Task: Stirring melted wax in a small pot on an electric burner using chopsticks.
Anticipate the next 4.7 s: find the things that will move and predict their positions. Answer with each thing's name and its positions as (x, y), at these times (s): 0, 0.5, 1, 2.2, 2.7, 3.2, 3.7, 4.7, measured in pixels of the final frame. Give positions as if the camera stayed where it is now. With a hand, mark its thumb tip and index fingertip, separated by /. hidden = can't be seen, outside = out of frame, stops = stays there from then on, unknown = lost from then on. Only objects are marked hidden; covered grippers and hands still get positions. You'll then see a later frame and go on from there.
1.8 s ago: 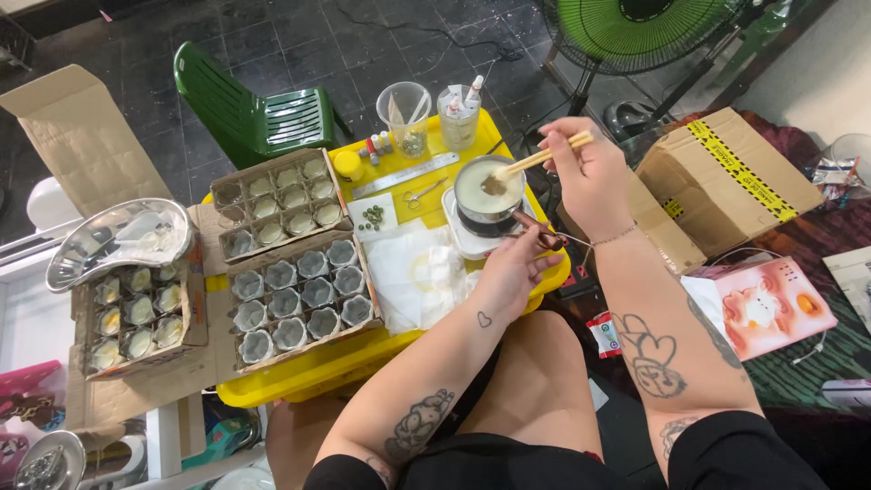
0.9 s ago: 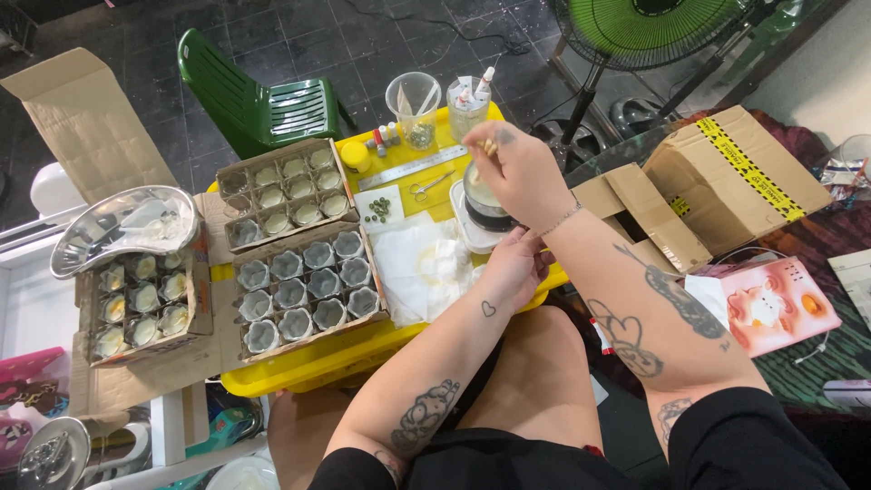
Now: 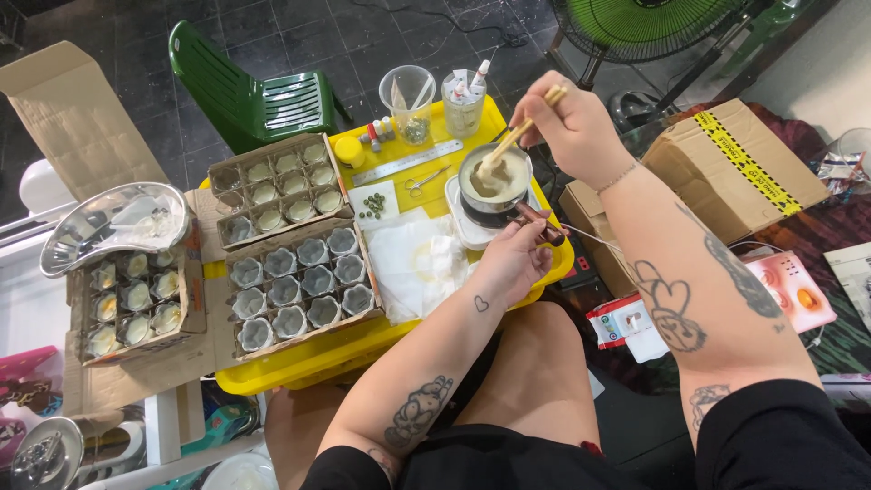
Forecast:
pair of wooden chopsticks: (521, 128) (542, 117) (538, 139) (521, 189) (548, 179) (531, 152) (495, 117) (533, 139)
right hand: (529, 99)/(527, 110) (551, 71)/(551, 91) (537, 92)/(541, 120) (514, 197)/(512, 196) (556, 182)/(552, 189) (515, 124)/(526, 148) (474, 79)/(498, 107) (531, 95)/(534, 131)

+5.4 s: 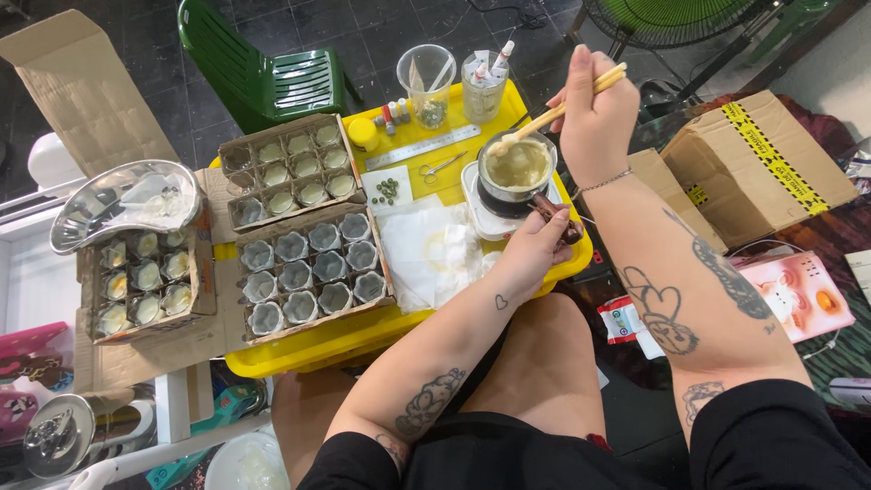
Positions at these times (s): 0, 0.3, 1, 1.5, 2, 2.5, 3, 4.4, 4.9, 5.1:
pair of wooden chopsticks: (561, 109) (541, 129) (551, 129) (558, 138) (555, 136) (496, 113) (543, 92) (560, 130) (561, 146) (579, 164)
right hand: (579, 53)/(567, 93) (550, 81)/(543, 119) (565, 78)/(555, 117) (562, 92)/(558, 127) (556, 91)/(557, 125) (471, 80)/(485, 106) (543, 39)/(540, 73) (544, 81)/(557, 116) (553, 140)/(551, 145) (576, 180)/(569, 165)

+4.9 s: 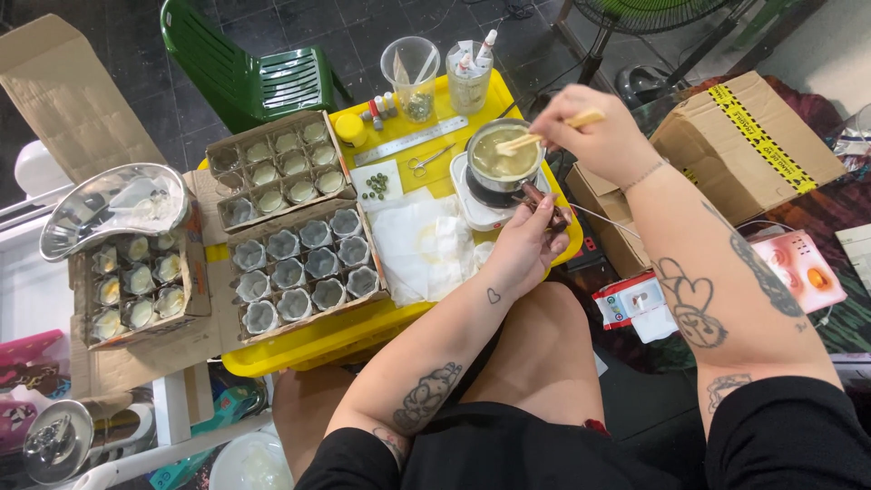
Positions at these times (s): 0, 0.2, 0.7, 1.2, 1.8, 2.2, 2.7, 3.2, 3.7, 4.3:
pair of wooden chopsticks: (548, 133) (568, 151) (575, 144) (572, 139) (576, 140) (582, 139) (580, 137) (576, 135) (574, 132) (572, 125)
right hand: (540, 127)/(539, 132) (565, 167)/(558, 152) (574, 139)/(570, 128) (574, 131)/(573, 116) (578, 130)/(577, 125) (581, 125)/(579, 113) (580, 125)/(582, 109) (583, 121)/(586, 98) (580, 118)/(578, 107) (568, 118)/(561, 112)

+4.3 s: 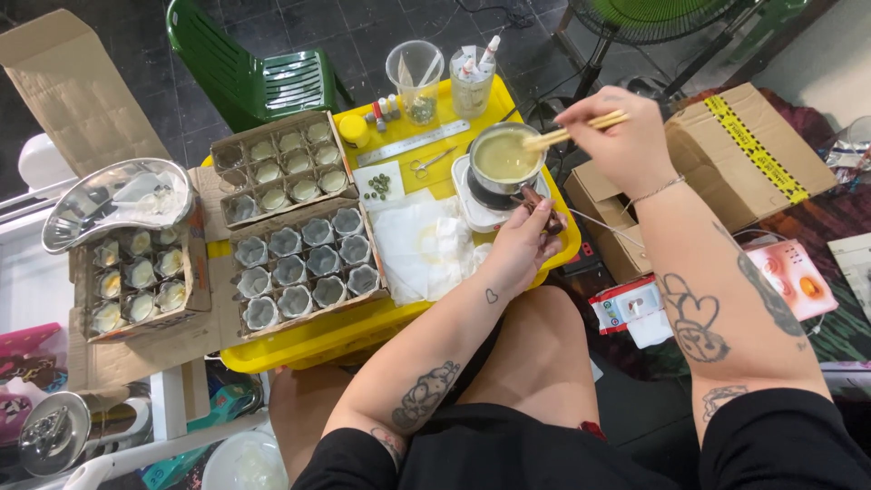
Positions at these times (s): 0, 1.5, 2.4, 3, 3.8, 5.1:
pair of wooden chopsticks: (574, 131) (545, 105) (534, 128) (520, 135) (519, 129) (558, 119)
right hand: (571, 124)/(564, 118) (536, 83)/(537, 86) (523, 114)/(515, 117) (511, 128)/(499, 130) (513, 127)/(501, 126) (553, 109)/(542, 113)

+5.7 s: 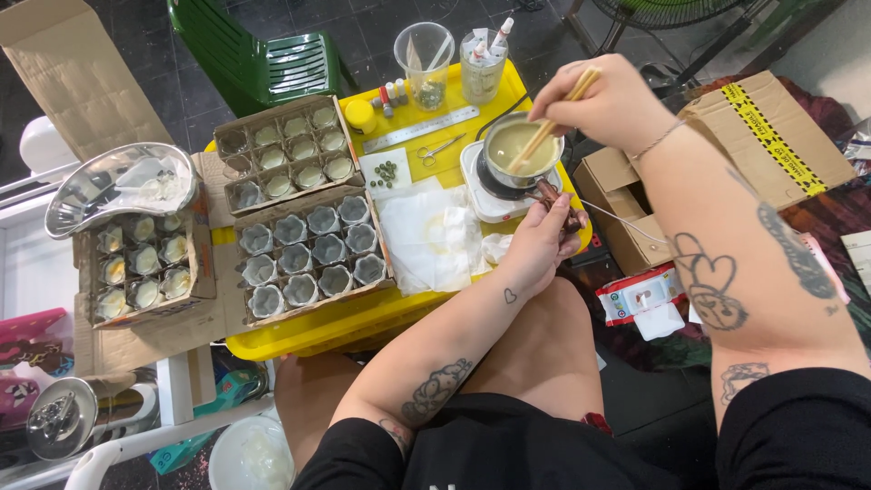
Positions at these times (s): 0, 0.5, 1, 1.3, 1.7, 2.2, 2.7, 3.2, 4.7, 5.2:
pair of wooden chopsticks: (553, 121) (567, 96) (561, 120) (571, 98) (560, 92) (560, 79) (577, 66) (584, 81) (573, 109) (559, 93)
right hand: (548, 114)/(537, 115) (560, 88)/(546, 84) (557, 114)/(545, 116) (566, 87)/(552, 88) (558, 81)/(548, 85) (559, 64)/(548, 72) (581, 46)/(565, 46) (587, 53)/(573, 61) (577, 81)/(558, 91) (560, 60)/(543, 54)

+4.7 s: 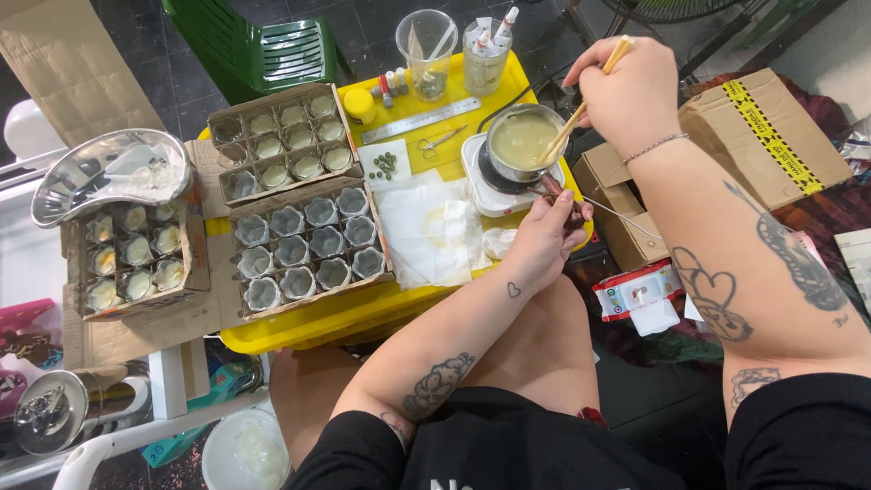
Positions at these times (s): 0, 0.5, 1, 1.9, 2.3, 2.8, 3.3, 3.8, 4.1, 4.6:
pair of wooden chopsticks: (585, 102) (573, 85) (546, 70) (532, 120) (566, 76) (545, 90) (559, 121) (559, 126) (587, 117) (570, 108)
right hand: (590, 73)/(570, 83) (575, 50)/(558, 44) (534, 46)/(520, 37) (514, 107)/(493, 95) (563, 33)/(553, 17) (543, 51)/(529, 38) (560, 97)/(541, 87) (557, 109)/(536, 102) (586, 103)/(566, 99) (571, 92)/(553, 89)

